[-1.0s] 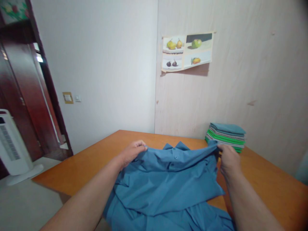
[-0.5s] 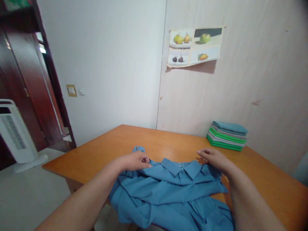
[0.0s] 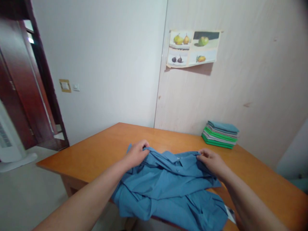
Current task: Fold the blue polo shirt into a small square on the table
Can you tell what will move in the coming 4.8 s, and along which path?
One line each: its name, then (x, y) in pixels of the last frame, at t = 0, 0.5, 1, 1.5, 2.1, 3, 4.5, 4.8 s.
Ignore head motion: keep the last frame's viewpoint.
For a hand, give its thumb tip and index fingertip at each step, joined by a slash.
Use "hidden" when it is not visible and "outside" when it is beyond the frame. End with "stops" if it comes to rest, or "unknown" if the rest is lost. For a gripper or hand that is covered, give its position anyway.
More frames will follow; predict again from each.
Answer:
blue polo shirt: (169, 190) (171, 192) (170, 192) (166, 185) (166, 183) (164, 163) (166, 157) (165, 160)
left hand: (147, 153)/(149, 153) (141, 163)/(144, 162) (150, 173)/(156, 175) (145, 138)/(145, 138) (143, 132)/(143, 132) (144, 128)/(144, 127) (130, 183)/(133, 179) (122, 184)/(127, 182)
right hand: (197, 157)/(198, 157) (215, 180)/(211, 176) (215, 190)/(202, 169) (210, 172)/(205, 173) (220, 152)/(216, 156) unknown

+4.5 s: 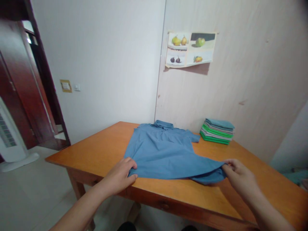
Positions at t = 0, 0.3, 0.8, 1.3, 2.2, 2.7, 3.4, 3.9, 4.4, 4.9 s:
blue polo shirt: (166, 153) (166, 156) (170, 154) (169, 167) stops
left hand: (133, 175)/(136, 171) (126, 175)/(131, 174) (123, 157)/(125, 158) (130, 161)/(129, 165) (139, 161)/(140, 157) unknown
right hand: (224, 163)/(223, 164) (216, 178)/(217, 179) (238, 169)/(232, 165) unknown

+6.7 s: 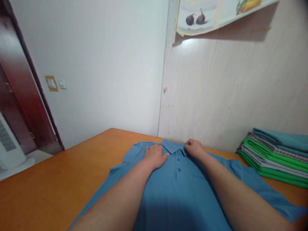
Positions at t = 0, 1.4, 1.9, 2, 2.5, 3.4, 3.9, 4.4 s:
blue polo shirt: (180, 192) (180, 197) (180, 197) (179, 198) (178, 198) (173, 195) (167, 192) (168, 194)
left hand: (169, 154)/(163, 151) (158, 147)/(150, 145) (163, 150)/(156, 146) (163, 150)/(156, 146) (164, 151)/(158, 147) (136, 139)/(137, 141) (133, 151)/(127, 154) (144, 146)/(141, 150)
right hand: (186, 145)/(185, 146) (169, 152)/(168, 149) (187, 138)/(186, 143) (187, 142)/(188, 145) (176, 145)/(177, 148) (163, 154)/(164, 156) stops

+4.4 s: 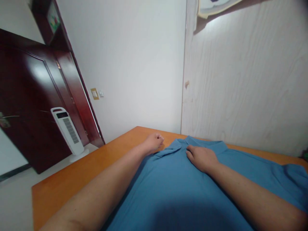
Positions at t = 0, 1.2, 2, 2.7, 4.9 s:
left hand: (167, 141)/(164, 145) (155, 134)/(153, 132) (140, 148)/(138, 148) (171, 160)/(167, 151) (188, 145)/(183, 141)

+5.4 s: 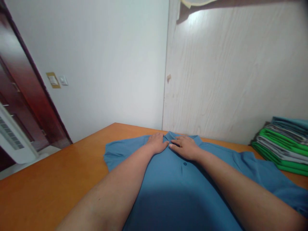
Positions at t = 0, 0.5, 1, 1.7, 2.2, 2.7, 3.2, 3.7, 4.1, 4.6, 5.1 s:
left hand: (169, 142)/(165, 137) (170, 142)/(166, 138) (171, 141)/(164, 136) (179, 143)/(181, 143) (189, 155)/(188, 146) (189, 155)/(187, 145) (192, 157)/(188, 145) (192, 158)/(191, 146) (193, 159)/(191, 148) unknown
right hand: (170, 145)/(170, 142) (170, 149)/(172, 141) (172, 143)/(173, 137) (194, 132)/(193, 136) (206, 128)/(205, 129) (210, 134)/(210, 134) (206, 135)/(206, 135) (202, 137)/(202, 136) (200, 140)/(198, 131) (199, 140)/(198, 137) (199, 139)/(198, 136)

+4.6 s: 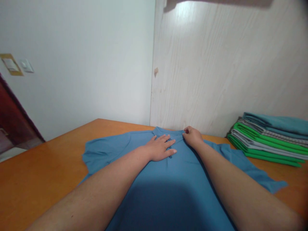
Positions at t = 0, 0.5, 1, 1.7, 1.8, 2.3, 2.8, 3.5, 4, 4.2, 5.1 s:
blue polo shirt: (171, 184) (170, 184) (170, 184) (171, 186) (172, 185) (171, 183) (170, 190) (170, 190) (170, 190) (170, 190) (167, 193)
right hand: (184, 134)/(184, 132) (184, 134)/(183, 131) (170, 141)/(169, 140) (170, 139)/(171, 137) (171, 137)/(172, 137) (183, 133)/(183, 136) (186, 165)/(188, 153) (194, 171)/(195, 157) (200, 192)/(198, 173) (210, 227)/(205, 189) (197, 201)/(193, 184)

